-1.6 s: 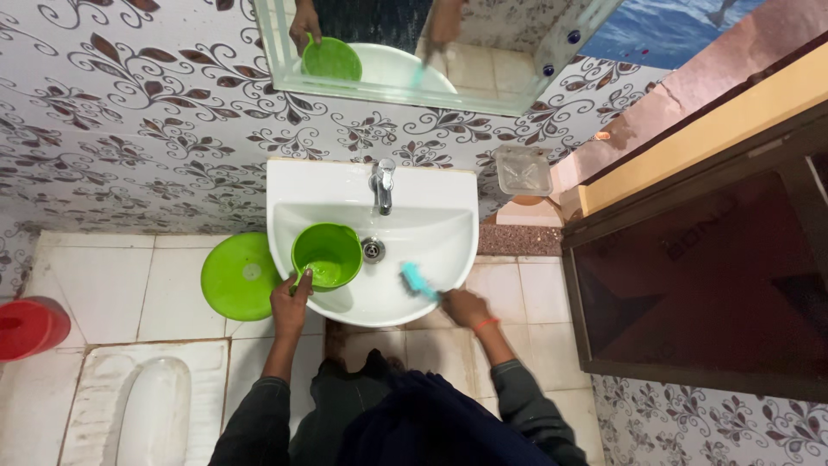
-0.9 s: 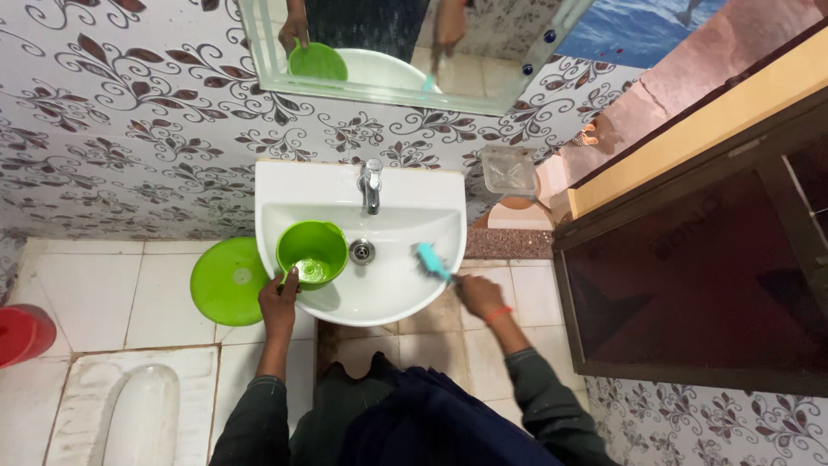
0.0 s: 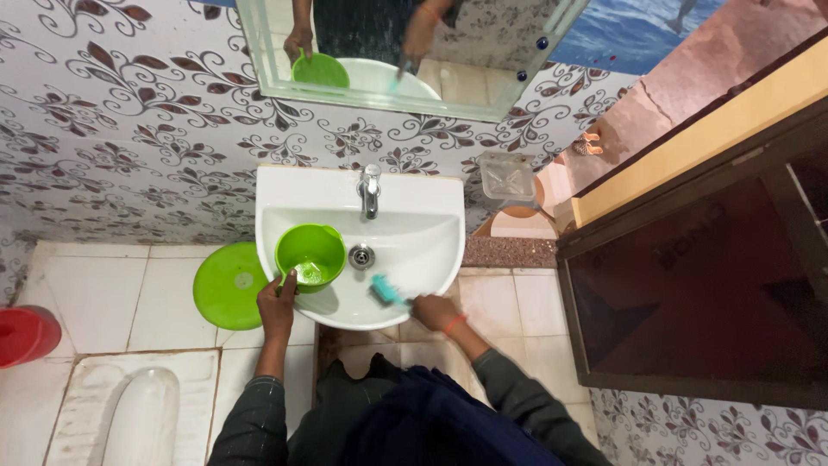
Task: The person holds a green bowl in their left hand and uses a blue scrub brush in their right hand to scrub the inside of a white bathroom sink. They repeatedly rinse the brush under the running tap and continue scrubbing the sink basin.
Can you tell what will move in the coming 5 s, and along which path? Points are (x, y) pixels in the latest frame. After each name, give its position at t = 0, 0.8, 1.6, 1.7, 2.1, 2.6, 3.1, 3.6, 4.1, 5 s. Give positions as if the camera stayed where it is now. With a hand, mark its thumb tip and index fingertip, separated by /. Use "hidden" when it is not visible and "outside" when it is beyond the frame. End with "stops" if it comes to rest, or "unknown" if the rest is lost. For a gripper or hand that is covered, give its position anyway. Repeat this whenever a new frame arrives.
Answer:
blue scrub brush: (392, 294) (387, 298) (380, 298) (353, 308) (435, 260) (350, 300) (374, 270) (416, 253) (329, 292) (353, 284)
right hand: (412, 312)/(411, 306) (407, 315)/(411, 314) (403, 321)/(404, 320) (379, 332)/(372, 322) (454, 278)/(451, 273) (379, 317)/(372, 312) (391, 284)/(389, 281) (430, 271)/(431, 269) (339, 302)/(337, 292) (370, 298)/(368, 292)

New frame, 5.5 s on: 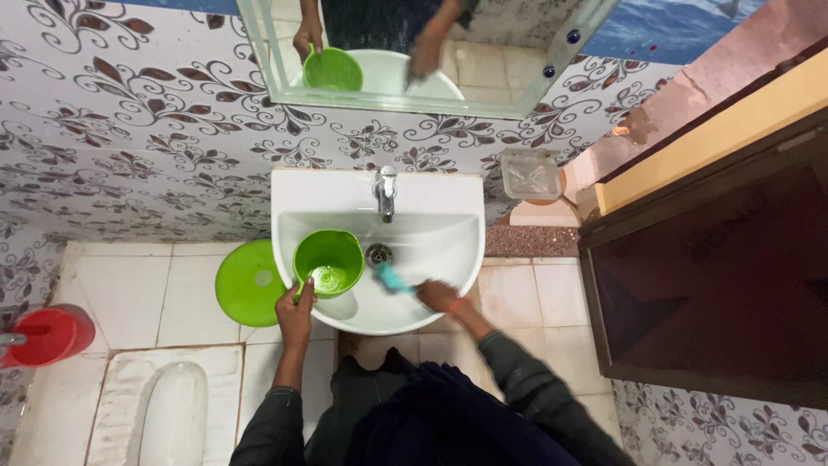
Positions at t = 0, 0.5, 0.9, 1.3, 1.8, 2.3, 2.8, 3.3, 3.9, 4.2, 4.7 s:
blue scrub brush: (395, 281) (456, 244) (369, 296) (452, 255) (389, 304) (400, 299) (462, 261) (414, 302) (375, 311) (469, 265) (367, 305)
right hand: (414, 293)/(410, 288) (476, 260)/(476, 263) (395, 309)/(391, 304) (474, 275)/(470, 268) (419, 318)/(411, 313) (424, 319)/(426, 314) (491, 291)/(490, 285) (448, 325)/(441, 318) (417, 343)/(407, 326) (495, 295)/(492, 286) (399, 333)/(393, 320)

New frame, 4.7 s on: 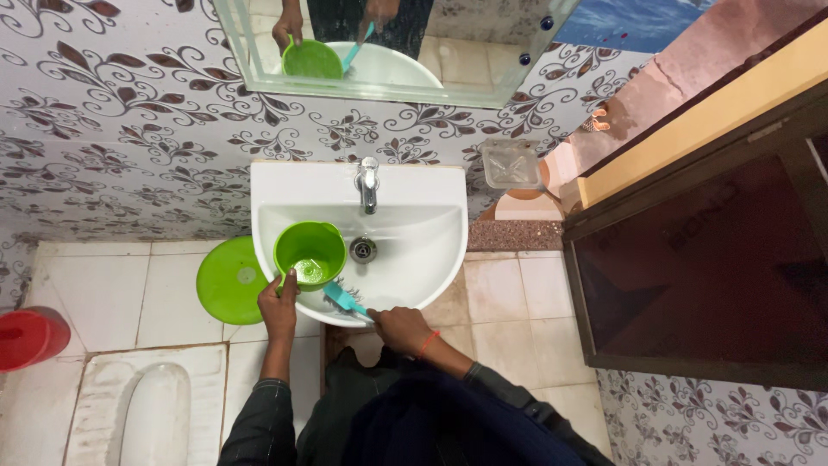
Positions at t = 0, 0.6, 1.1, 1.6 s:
blue scrub brush: (347, 300) (381, 277) (423, 245) (339, 294)
right hand: (379, 327)/(373, 315) (405, 290)/(400, 286) (440, 266)/(439, 262) (359, 311)/(355, 296)

